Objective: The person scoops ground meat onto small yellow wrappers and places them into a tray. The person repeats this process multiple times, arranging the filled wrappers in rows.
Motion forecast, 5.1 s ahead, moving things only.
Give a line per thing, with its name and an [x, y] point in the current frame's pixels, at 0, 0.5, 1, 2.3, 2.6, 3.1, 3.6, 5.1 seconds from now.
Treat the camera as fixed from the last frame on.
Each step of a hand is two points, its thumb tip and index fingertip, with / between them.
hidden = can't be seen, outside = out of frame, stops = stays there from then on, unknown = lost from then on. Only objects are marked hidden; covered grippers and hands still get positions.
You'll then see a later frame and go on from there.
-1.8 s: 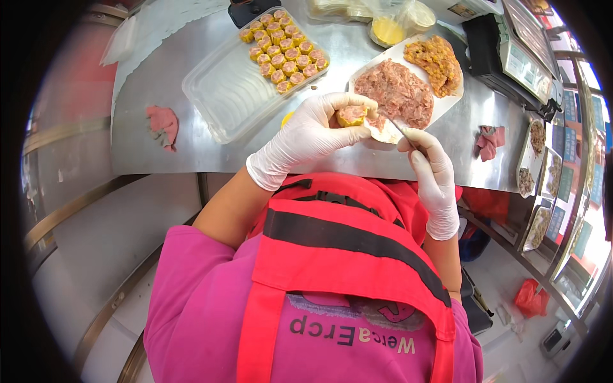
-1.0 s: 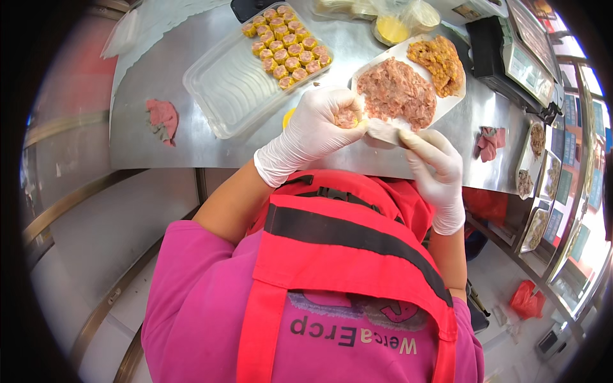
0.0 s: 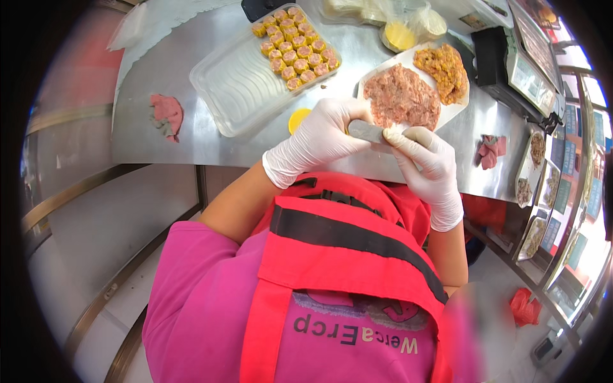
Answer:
metal spreading knife: [375, 135] [429, 127] [392, 119] [402, 130] [395, 139] [397, 140] [396, 139] [370, 113]
yellow wrapper dumpling with meat filling: [352, 105] [344, 100] [345, 107] [252, 79] [240, 63] [258, 43] [261, 40] [261, 37]
left hand: [373, 142]/[372, 132] [363, 119]/[364, 84] [373, 120]/[368, 115] [274, 75]/[272, 76] [250, 65]/[247, 56] [262, 48]/[262, 39] [263, 46]/[262, 36] [306, 101]/[313, 91]
right hand: [399, 148]/[389, 133] [427, 149]/[425, 128] [405, 141]/[400, 119] [415, 151]/[411, 133] [406, 154]/[401, 138] [410, 158]/[406, 142] [409, 157]/[406, 141] [376, 132]/[370, 120]

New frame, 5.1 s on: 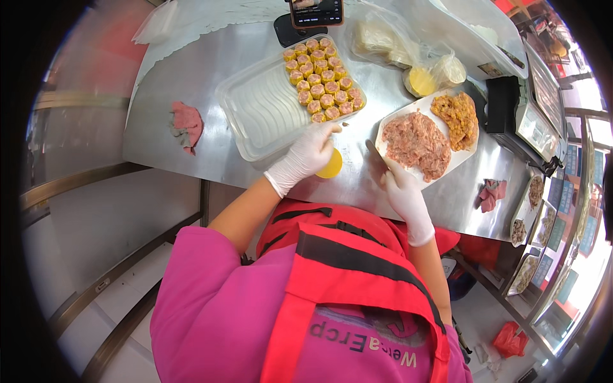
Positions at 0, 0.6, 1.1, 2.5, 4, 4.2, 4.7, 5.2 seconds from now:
metal spreading knife: [385, 155] [354, 139] [391, 164] [407, 179] [409, 180] [411, 180] [413, 180] [417, 181]
left hand: [327, 137]/[335, 127] [340, 147]/[345, 139] [361, 170]/[370, 155] [333, 177]/[332, 173] [339, 179]/[338, 177] [338, 179]/[337, 178] [359, 90]/[371, 62] [357, 115]/[361, 100]
right hand: [389, 174]/[384, 161] [363, 154]/[356, 141] [399, 180]/[389, 160] [414, 195]/[407, 179] [416, 194]/[408, 179] [416, 195]/[409, 179] [419, 195]/[413, 179] [422, 198]/[417, 181]

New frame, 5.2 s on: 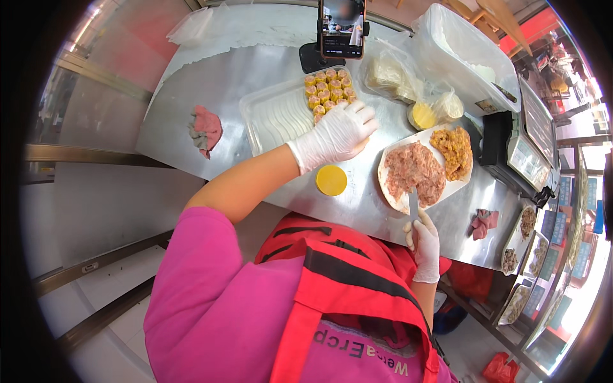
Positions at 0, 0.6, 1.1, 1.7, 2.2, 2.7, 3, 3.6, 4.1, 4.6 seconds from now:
left hand: [365, 140]/[370, 127] [371, 70]/[380, 40] [362, 164]/[375, 139] [338, 196]/[339, 189] [335, 192]/[336, 189] [337, 198]/[337, 196] [343, 185]/[340, 184] [342, 88]/[367, 71] [335, 90]/[360, 69] [346, 90]/[371, 71]

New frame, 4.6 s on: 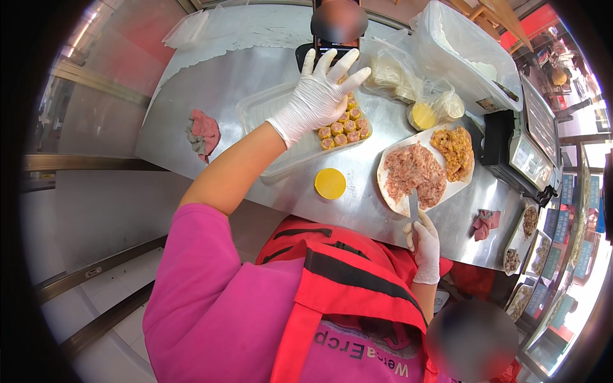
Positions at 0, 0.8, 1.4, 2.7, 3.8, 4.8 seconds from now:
metal spreading knife: [414, 207] [414, 207] [413, 207] [412, 207] [416, 200] [403, 199]
yellow wrapper dumpling with meat filling: [329, 183] [329, 183] [329, 183] [323, 183] [347, 199] [398, 214]
left hand: [343, 92]/[368, 72] [355, 146]/[380, 127] [338, 202]/[337, 192] [335, 192]/[333, 193] [357, 182]/[367, 183] [372, 188]/[380, 193]
right hand: [417, 222]/[415, 208] [417, 223]/[415, 208] [416, 222]/[414, 208] [416, 225]/[412, 210] [419, 214]/[415, 201] [407, 205]/[403, 193]

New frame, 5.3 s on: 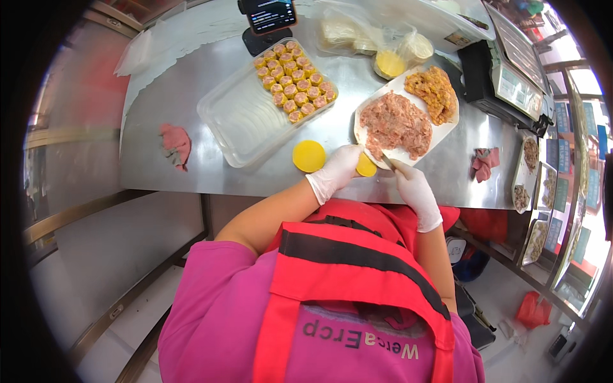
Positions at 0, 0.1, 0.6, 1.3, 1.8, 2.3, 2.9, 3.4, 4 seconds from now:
metal spreading knife: [388, 162] [382, 161] [402, 156] [369, 157] [366, 161] [377, 159] [370, 175] stops
yellow wrapper dumpling with meat filling: [365, 165] [365, 162] [356, 150] [353, 148] [341, 148] [361, 147] [362, 168] [373, 170] [365, 178]
left hand: [363, 146]/[372, 151] [361, 142]/[372, 146] [354, 133]/[362, 139] [350, 135]/[362, 137] [334, 135]/[352, 137] [342, 139]/[357, 133] [366, 187]/[373, 172] [381, 199]/[399, 150] [367, 193]/[373, 178]
right hand: [399, 171]/[391, 159] [392, 171]/[385, 161] [404, 165]/[400, 155] [379, 173]/[372, 160] [384, 180]/[375, 167] [396, 175]/[384, 162] [390, 188]/[380, 180] [390, 191]/[386, 184] [393, 189]/[392, 186]

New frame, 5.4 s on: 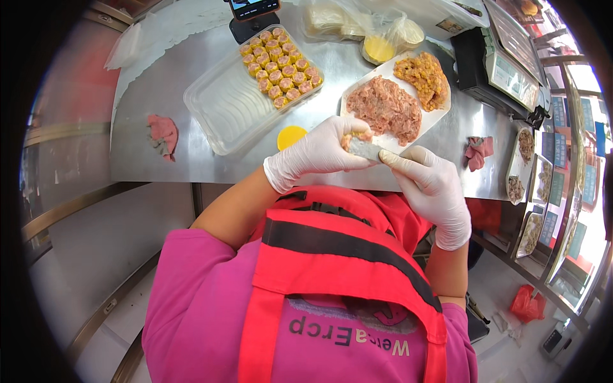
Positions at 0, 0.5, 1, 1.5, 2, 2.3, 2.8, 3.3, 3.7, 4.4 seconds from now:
metal spreading knife: [371, 151] [367, 133] [375, 126] [410, 121] [402, 115] [394, 116] [389, 117] [393, 122] [387, 123] [343, 127]
yellow wrapper dumpling with meat filling: [354, 141] [343, 127] [348, 128] [376, 116] [376, 114] [376, 119] [368, 118] [359, 117] [354, 114] [314, 111]
left hand: [373, 165]/[368, 151] [363, 141]/[363, 126] [368, 141]/[370, 130] [384, 132]/[388, 113] [386, 131]/[392, 111] [374, 128]/[388, 107] [355, 120]/[372, 109] [373, 133]/[379, 106] [369, 128]/[371, 105] [330, 120]/[322, 115]
right hand: [399, 172]/[385, 156] [390, 160]/[380, 142] [396, 157]/[387, 135] [418, 138]/[411, 126] [409, 132]/[406, 120] [402, 130]/[396, 120] [400, 129]/[395, 121] [401, 137]/[395, 126] [395, 141]/[387, 127] [370, 144]/[360, 128]

